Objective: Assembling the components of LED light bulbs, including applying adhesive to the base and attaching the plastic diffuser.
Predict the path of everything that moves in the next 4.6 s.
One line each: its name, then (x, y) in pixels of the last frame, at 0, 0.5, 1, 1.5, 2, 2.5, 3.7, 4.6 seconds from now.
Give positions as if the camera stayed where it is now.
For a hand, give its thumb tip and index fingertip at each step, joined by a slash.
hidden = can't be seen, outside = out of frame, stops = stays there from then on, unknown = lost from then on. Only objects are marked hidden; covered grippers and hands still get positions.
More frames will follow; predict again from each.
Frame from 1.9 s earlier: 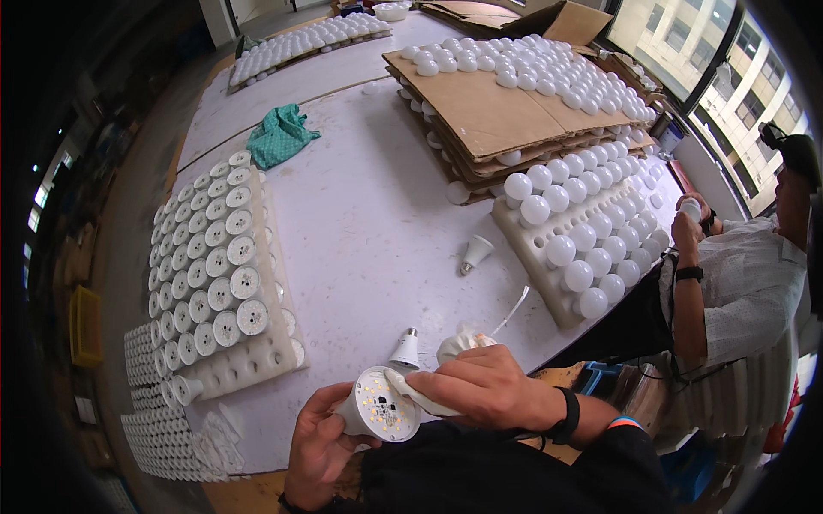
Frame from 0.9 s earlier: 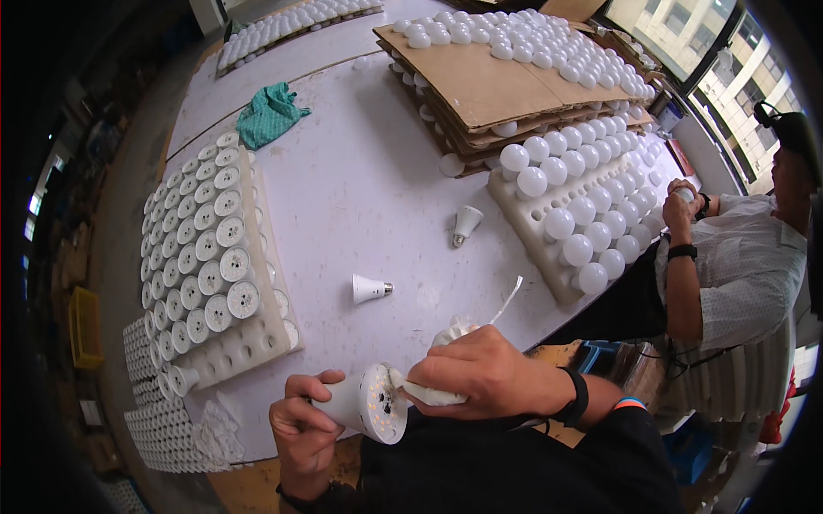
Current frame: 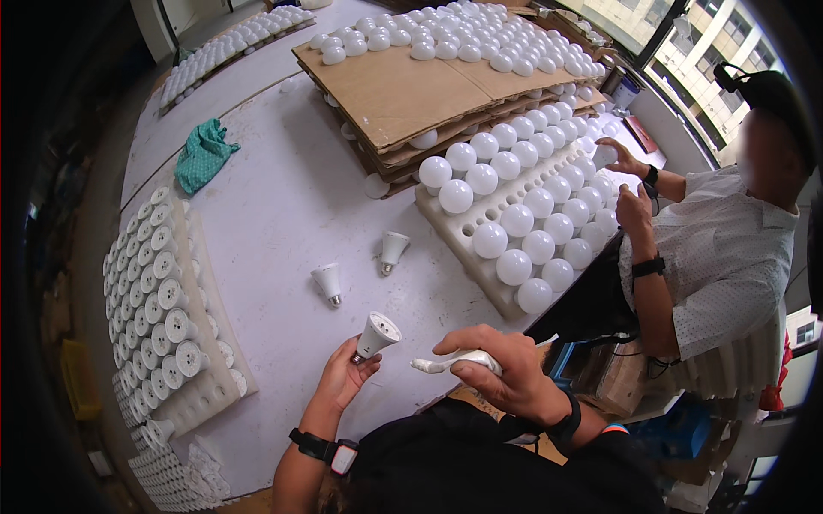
white adhesive piping bag: (471, 362) (412, 382) (297, 440) (295, 433) (330, 429) (329, 426) (337, 423) (343, 441)
white LED bulb body: (159, 432) (159, 432) (162, 427) (180, 439) (256, 466) (265, 471) (247, 465) (262, 468)
left hand: (350, 338)/(363, 334) (321, 361)/(325, 352) (183, 426)/(177, 425) (183, 440)/(211, 430) (252, 432)/(293, 439) (262, 432)/(301, 450) (249, 469)/(246, 444) (276, 479)/(264, 494)
right hand: (449, 372)/(444, 347) (395, 389)/(383, 365) (293, 439)/(278, 422) (294, 443)/(261, 424) (333, 444)/(287, 429) (336, 443)/(283, 430) (326, 443)/(311, 435) (323, 457)/(320, 447)

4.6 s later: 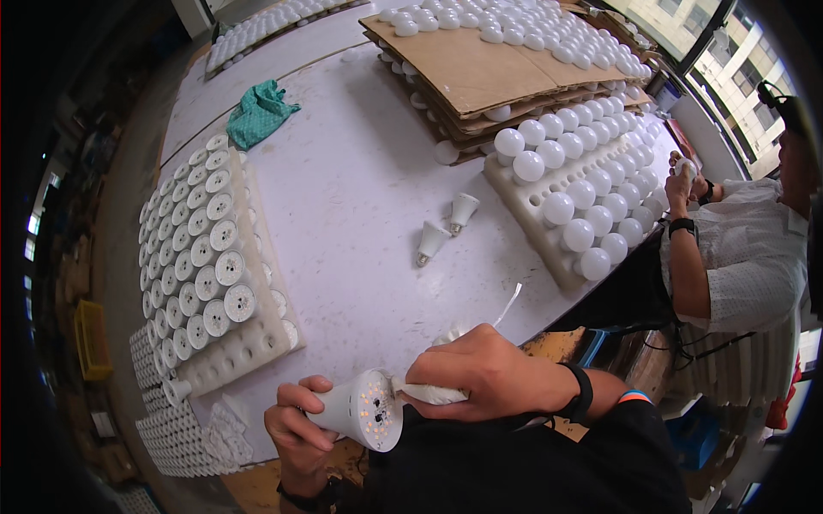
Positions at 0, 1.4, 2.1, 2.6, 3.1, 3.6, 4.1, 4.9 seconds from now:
white adhesive piping bag: (444, 379) (553, 455) (550, 494) (459, 451) (458, 377) (455, 356) (467, 357) (468, 365)
white LED bulb body: (359, 410) (383, 254) stops
white LED bulb body: (239, 303) hidden hidden (306, 358) (388, 397) (397, 401) (390, 396) (388, 396)
left hand: (343, 434)/(329, 452) (337, 255)/(339, 248) (354, 261)/(383, 272) (275, 365)/(313, 362) (339, 379)/(388, 395) (352, 373)/(397, 394) (334, 392)/(376, 378) (348, 428)/(350, 413)
right hand: (415, 401)/(419, 387) (483, 444)/(499, 424) (494, 493)/(515, 475) (435, 452)/(439, 431) (447, 394)/(425, 366) (442, 378)/(415, 355) (450, 388)/(428, 362) (444, 398)/(455, 384)

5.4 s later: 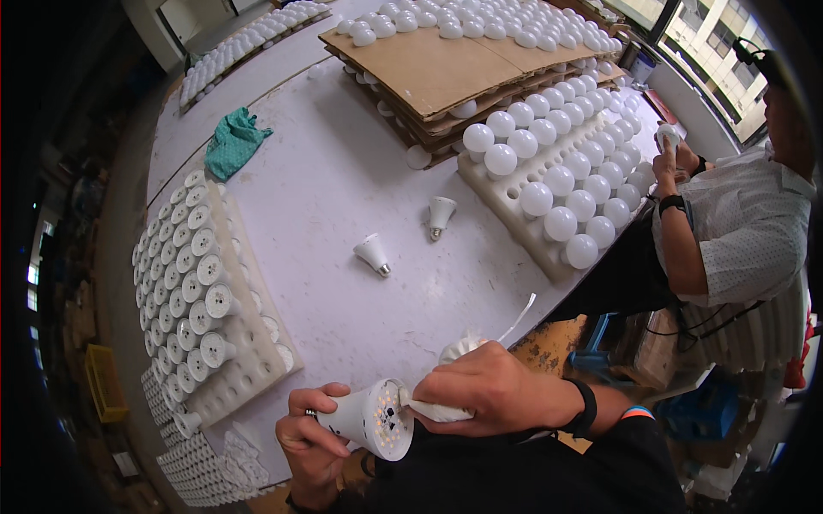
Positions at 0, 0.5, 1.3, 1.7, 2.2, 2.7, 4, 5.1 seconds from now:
white adhesive piping bag: (450, 383) (512, 329) (404, 391) (412, 387) (423, 384) (445, 370) (446, 361) (456, 372)
white LED bulb body: (368, 418) (418, 311) (391, 282) stops
white LED bulb body: (216, 350) (216, 350) (217, 352) (235, 380) (309, 426) (373, 416) (370, 411) (377, 394)
left hand: (356, 442)/(338, 457) (397, 319)/(402, 309) (246, 348)/(235, 342) (255, 365)/(267, 359) (300, 408)/(347, 383) (331, 388)/(382, 399) (339, 427)/(344, 390) (365, 428)/(351, 442)
right hand: (422, 420)/(441, 398) (478, 354)/(473, 330) (403, 376)/(391, 357) (411, 370)/(397, 354) (421, 383)/(403, 360) (424, 398)/(404, 366) (426, 391)/(419, 376) (431, 398)/(447, 374)

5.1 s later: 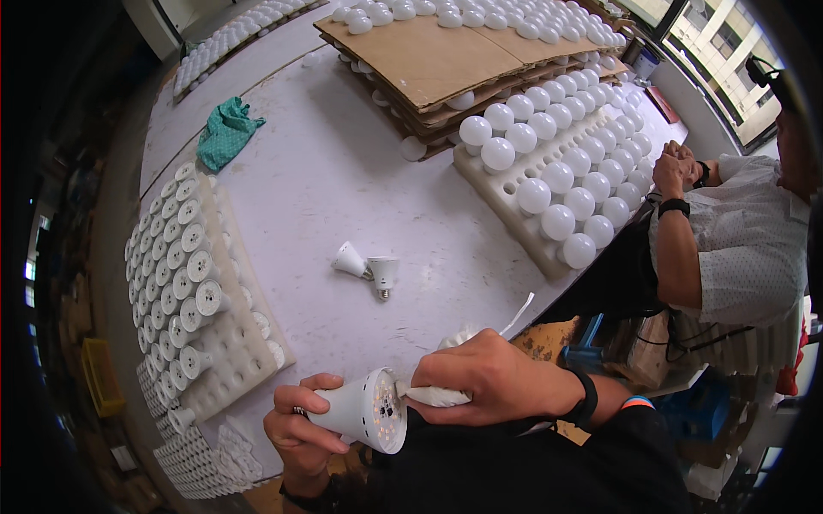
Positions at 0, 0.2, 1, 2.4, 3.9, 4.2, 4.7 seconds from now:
white adhesive piping bag: (445, 382) (476, 361) (476, 316) (406, 393) (427, 390) (430, 386) (438, 399)
white LED bulb body: (361, 410) (360, 343) (414, 300) (414, 300) (414, 300) (414, 300) hidden
white LED bulb body: (181, 419) (181, 419) (181, 419) (331, 410) (349, 426) (347, 425) (357, 430)
left hand: (353, 433)/(339, 448) (336, 373)/(336, 360) (352, 335)/(357, 324) (286, 398)/(332, 400) (313, 443)/(318, 401) (324, 450)/(306, 392) (340, 444)/(276, 381)
right hand: (419, 407)/(435, 384) (449, 383)/(459, 358) (463, 335)/(455, 304) (398, 415)/(361, 393) (411, 414)/(398, 403) (409, 416)/(409, 407) (413, 421)/(419, 409)

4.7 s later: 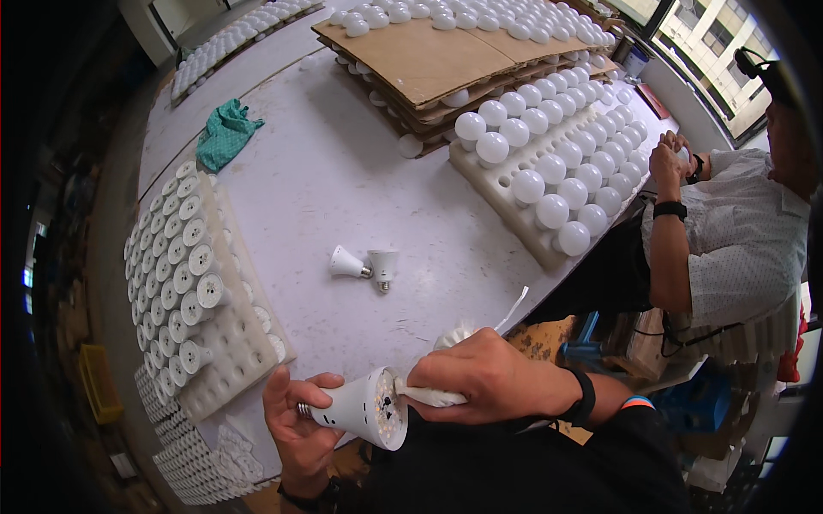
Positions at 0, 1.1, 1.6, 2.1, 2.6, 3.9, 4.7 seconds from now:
white adhesive piping bag: (442, 375) (437, 346) (398, 378) (411, 367) (439, 366) (443, 365) (485, 352)
white LED bulb body: (363, 407) (402, 255) stops
white LED bulb body: (193, 356) (193, 356) (211, 364) (333, 395) (374, 412) (364, 401) (362, 339)
left hand: (344, 430)/(280, 361) (233, 367)/(227, 362) (217, 366)/(221, 357) (283, 385)/(337, 385) (324, 386)/(377, 394) (330, 436)/(329, 412) (343, 362)/(331, 325)
right hand: (418, 400)/(424, 386) (430, 342)/(422, 321) (402, 367)/(386, 350) (403, 381)/(370, 354) (427, 394)/(385, 370) (417, 400)/(429, 385) (457, 369)/(461, 352)

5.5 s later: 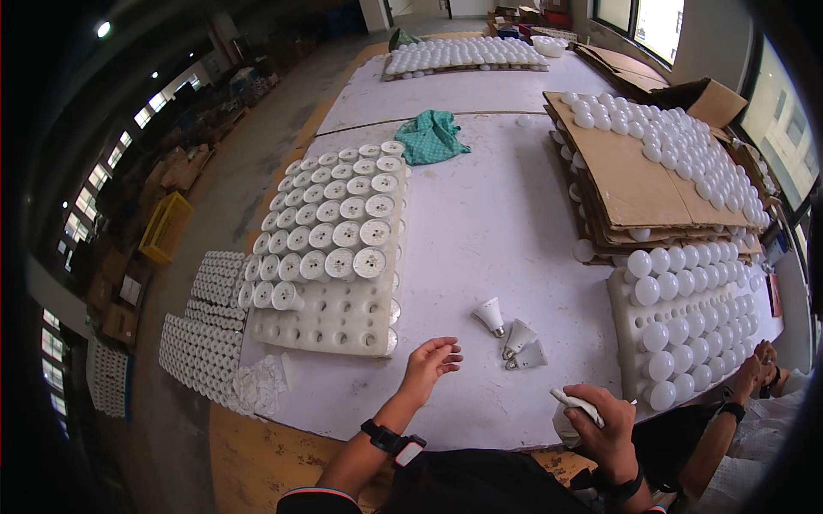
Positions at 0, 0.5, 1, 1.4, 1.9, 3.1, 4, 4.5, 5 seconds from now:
white adhesive piping bag: (574, 416) (522, 418) (540, 423) (564, 431) (563, 431) (543, 435) (586, 418) (559, 404) (515, 417)
white LED bulb body: (285, 297) (290, 296) (435, 389) (503, 441) (506, 446) (504, 434) (508, 389) (541, 364) (541, 364)
left hand: (447, 347)/(453, 341) (309, 302)/(303, 296) (389, 364)/(429, 382) (453, 399)/(486, 427) (457, 403)/(488, 433) (434, 440)/(453, 381) (493, 380)/(497, 381) (392, 339)/(398, 333) (288, 298)/(281, 295)
right hand: (561, 413)/(570, 390) (518, 411)/(524, 395) (518, 430)/(530, 402) (532, 446)/(543, 417) (533, 452)/(536, 422) (511, 447)/(522, 435) (571, 418)/(569, 403) (562, 396)/(564, 376) (524, 396)/(524, 379)

